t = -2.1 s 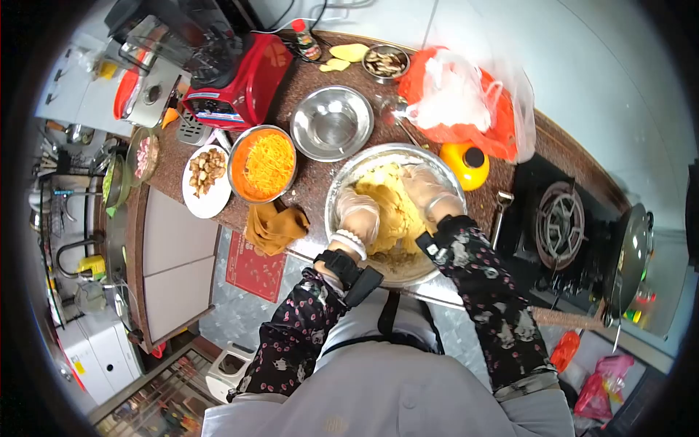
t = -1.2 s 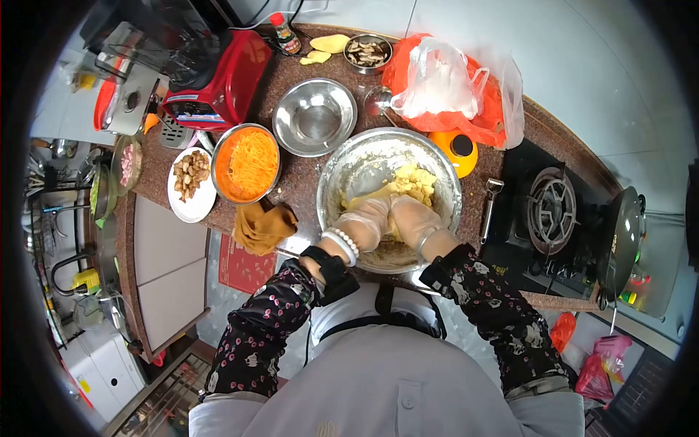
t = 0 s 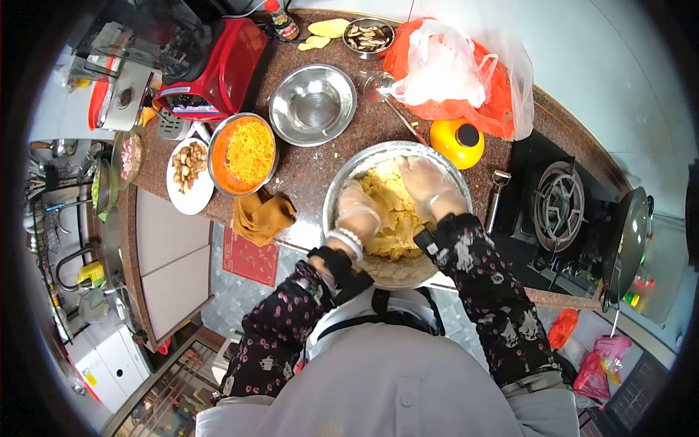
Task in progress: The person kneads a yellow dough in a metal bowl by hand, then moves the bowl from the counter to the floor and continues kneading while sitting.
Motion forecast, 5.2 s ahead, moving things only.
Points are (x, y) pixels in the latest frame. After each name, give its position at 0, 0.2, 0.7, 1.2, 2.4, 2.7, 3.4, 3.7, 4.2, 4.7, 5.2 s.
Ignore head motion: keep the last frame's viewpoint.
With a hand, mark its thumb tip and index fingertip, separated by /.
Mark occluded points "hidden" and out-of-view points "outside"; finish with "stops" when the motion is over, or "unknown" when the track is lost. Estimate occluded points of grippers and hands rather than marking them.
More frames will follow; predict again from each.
large metal mixing bowl: (398, 214) (398, 210) (391, 205) (391, 205) (391, 205) (391, 205) (391, 205) (385, 198) (367, 216) stops
yellow dough: (393, 212) (394, 208) (395, 217) (393, 197) (395, 205) (384, 216) (381, 196) (381, 189) (387, 203) (348, 223) (347, 205)
left hand: (365, 218)/(361, 211) (365, 204)/(359, 200) (375, 221)/(385, 206) (381, 228)/(385, 209) (386, 174)/(383, 160) (367, 218)/(371, 195) (371, 221)/(370, 205) (376, 198)/(375, 184) (364, 197)/(347, 184) (337, 205)/(330, 187) (339, 248)/(336, 237)
right hand: (401, 165)/(409, 165) (390, 164)/(395, 165) (401, 225)/(404, 203) (399, 225)/(397, 209) (414, 165)/(416, 162) (401, 217)/(404, 208) (386, 218)/(384, 213) (383, 203)/(385, 197) (402, 160)/(406, 155) (351, 214)/(364, 198) (347, 232)/(347, 230)

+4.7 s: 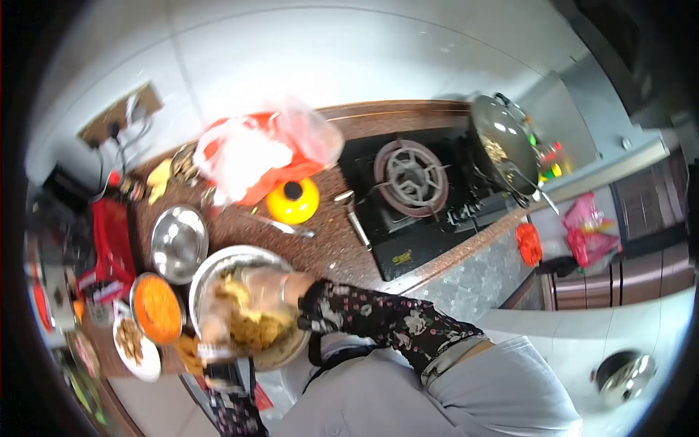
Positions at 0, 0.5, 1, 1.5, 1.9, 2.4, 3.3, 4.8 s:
large metal mixing bowl: (250, 307) (250, 307) (250, 307) (262, 308) (264, 293) stops
yellow dough: (251, 315) (248, 302) (247, 297) (269, 298) (286, 280) (270, 309) (279, 302) (272, 301)
left hand: (237, 307)/(225, 297) (265, 337)/(258, 330) (261, 317)/(259, 314) (266, 330)/(253, 310) (258, 294)/(254, 282) (259, 318)/(248, 304) (275, 315)/(254, 284) (265, 324)/(251, 290)
right hand: (244, 307)/(247, 290) (260, 322)/(260, 320) (266, 311)/(259, 301) (279, 262)/(279, 259) (263, 251)/(266, 243) (257, 288)/(261, 278) (293, 311)/(271, 282) (301, 305)/(290, 299)

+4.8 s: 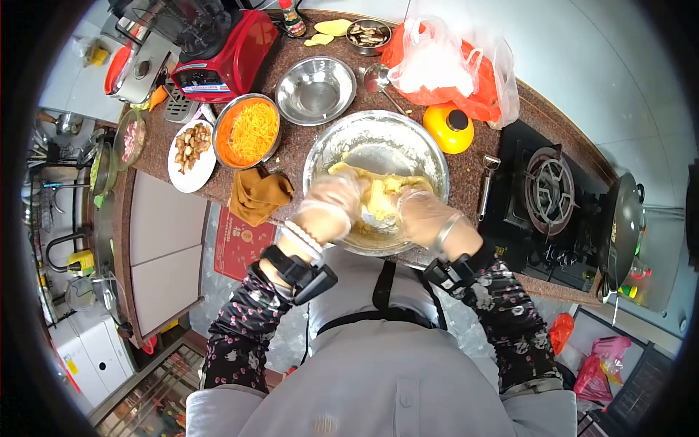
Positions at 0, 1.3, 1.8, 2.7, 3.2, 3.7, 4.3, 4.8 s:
large metal mixing bowl: (376, 182) (376, 182) (376, 182) (376, 182) (376, 182) (353, 176) (359, 299) (359, 282)
yellow dough: (379, 193) (377, 182) (383, 172) (370, 183) (369, 168) (352, 176) (358, 293) (360, 280)
left hand: (356, 209)/(367, 170) (368, 183)/(360, 169) (366, 177)/(358, 152) (369, 207)/(357, 160) (360, 176)/(360, 149) (305, 153)/(305, 146) (303, 283)/(307, 258) (344, 260)/(349, 253)
right hand: (404, 217)/(395, 206) (387, 180)/(390, 167) (389, 188)/(405, 155) (381, 202)/(374, 163) (384, 166)/(377, 149) (421, 173)/(431, 169) (418, 328)/(421, 334) (369, 305)/(370, 305)

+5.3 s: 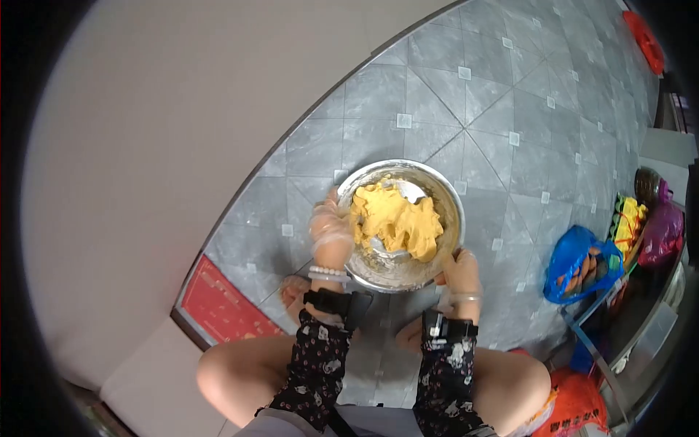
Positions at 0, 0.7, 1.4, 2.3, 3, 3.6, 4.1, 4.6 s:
large metal mixing bowl: (398, 226) (375, 286) stops
yellow dough: (396, 221) (359, 240) (391, 250) (385, 271) (345, 293) (389, 282) (384, 271) (353, 286)
left hand: (344, 211)/(332, 188) (338, 211)/(356, 202) (380, 279)/(390, 239) (386, 247)/(389, 219) (337, 255)/(341, 248) (369, 306)/(371, 283) (365, 279)/(366, 253) (322, 257)/(325, 237)
right hand: (444, 253)/(445, 258) (372, 190)/(375, 185) (390, 273)/(398, 233) (391, 257)/(398, 232) (363, 238)/(358, 255) (382, 306)/(384, 297) (375, 284)/(382, 271) (384, 288)/(394, 272)

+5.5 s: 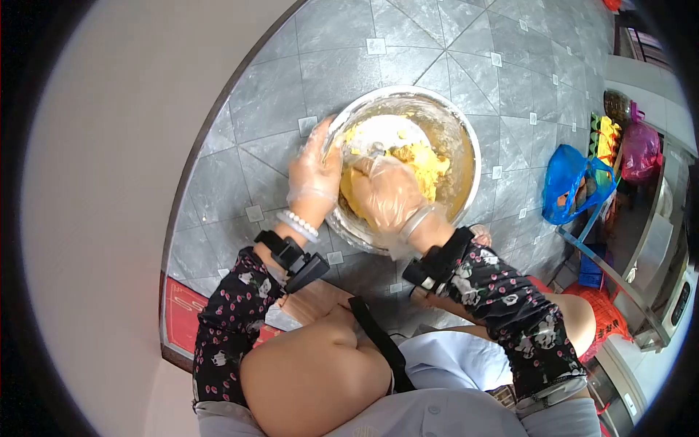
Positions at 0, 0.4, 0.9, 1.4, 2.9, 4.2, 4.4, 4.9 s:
large metal mixing bowl: (401, 170) (411, 176) (404, 184) (397, 193) stops
yellow dough: (399, 180) (413, 182) (385, 203) stops
left hand: (336, 143)/(328, 119) (353, 152)/(350, 124) (330, 154)/(322, 136) (409, 299)/(434, 289) (402, 296)/(438, 236) (423, 261)/(440, 220) (419, 274)/(432, 241) (412, 298)/(414, 283)
right hand: (353, 179)/(358, 174) (359, 183)/(364, 168) (372, 161)/(372, 158) (583, 133)/(581, 147) (390, 53)/(404, 55) (501, 81)/(493, 79) (497, 78)/(487, 79) (479, 63)/(463, 62)

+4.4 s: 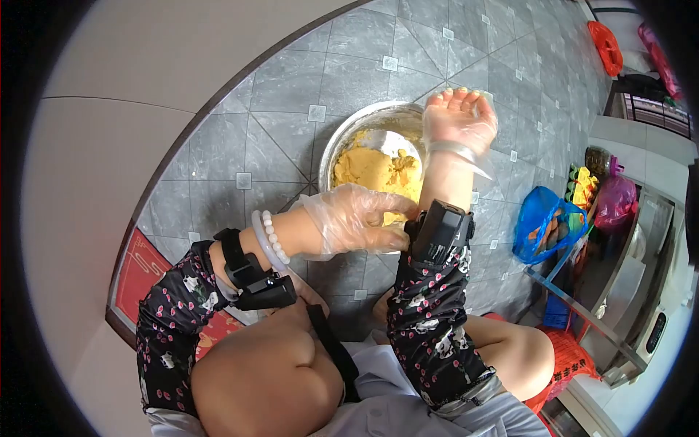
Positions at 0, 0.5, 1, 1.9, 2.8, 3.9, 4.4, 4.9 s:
yellow dough: (375, 175) (375, 175) (375, 175) (375, 175) (375, 175) (375, 175) (375, 175) (361, 193)
left hand: (398, 244)/(413, 217) (394, 253)/(397, 238) (347, 175)/(351, 171) (213, 145)/(218, 145) (215, 160)/(220, 159) unknown
right hand: (484, 96)/(475, 96) (472, 74)/(459, 72) (544, 125)/(520, 110) (289, 234)/(293, 209) unknown

